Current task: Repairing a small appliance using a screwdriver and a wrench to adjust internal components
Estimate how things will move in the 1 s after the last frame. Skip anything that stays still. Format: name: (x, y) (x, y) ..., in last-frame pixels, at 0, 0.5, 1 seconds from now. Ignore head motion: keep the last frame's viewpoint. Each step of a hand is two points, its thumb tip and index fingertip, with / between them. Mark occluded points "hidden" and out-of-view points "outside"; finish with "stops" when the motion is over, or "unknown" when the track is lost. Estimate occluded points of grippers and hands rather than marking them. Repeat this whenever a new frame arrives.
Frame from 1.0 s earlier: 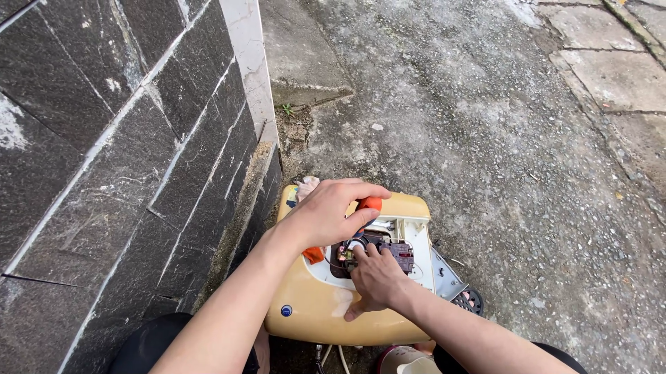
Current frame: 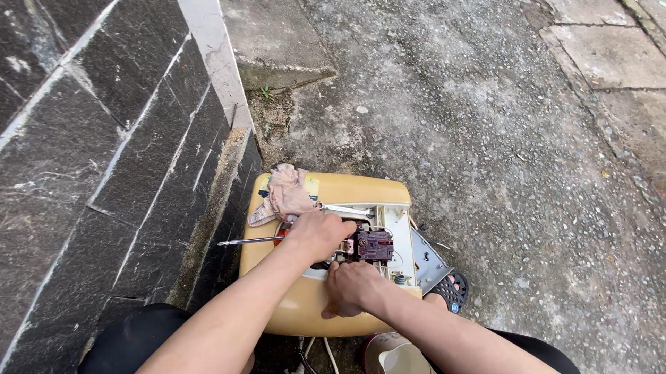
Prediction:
left hand: (331, 232)/(341, 232) (331, 259)/(341, 235) (328, 251)/(339, 236)

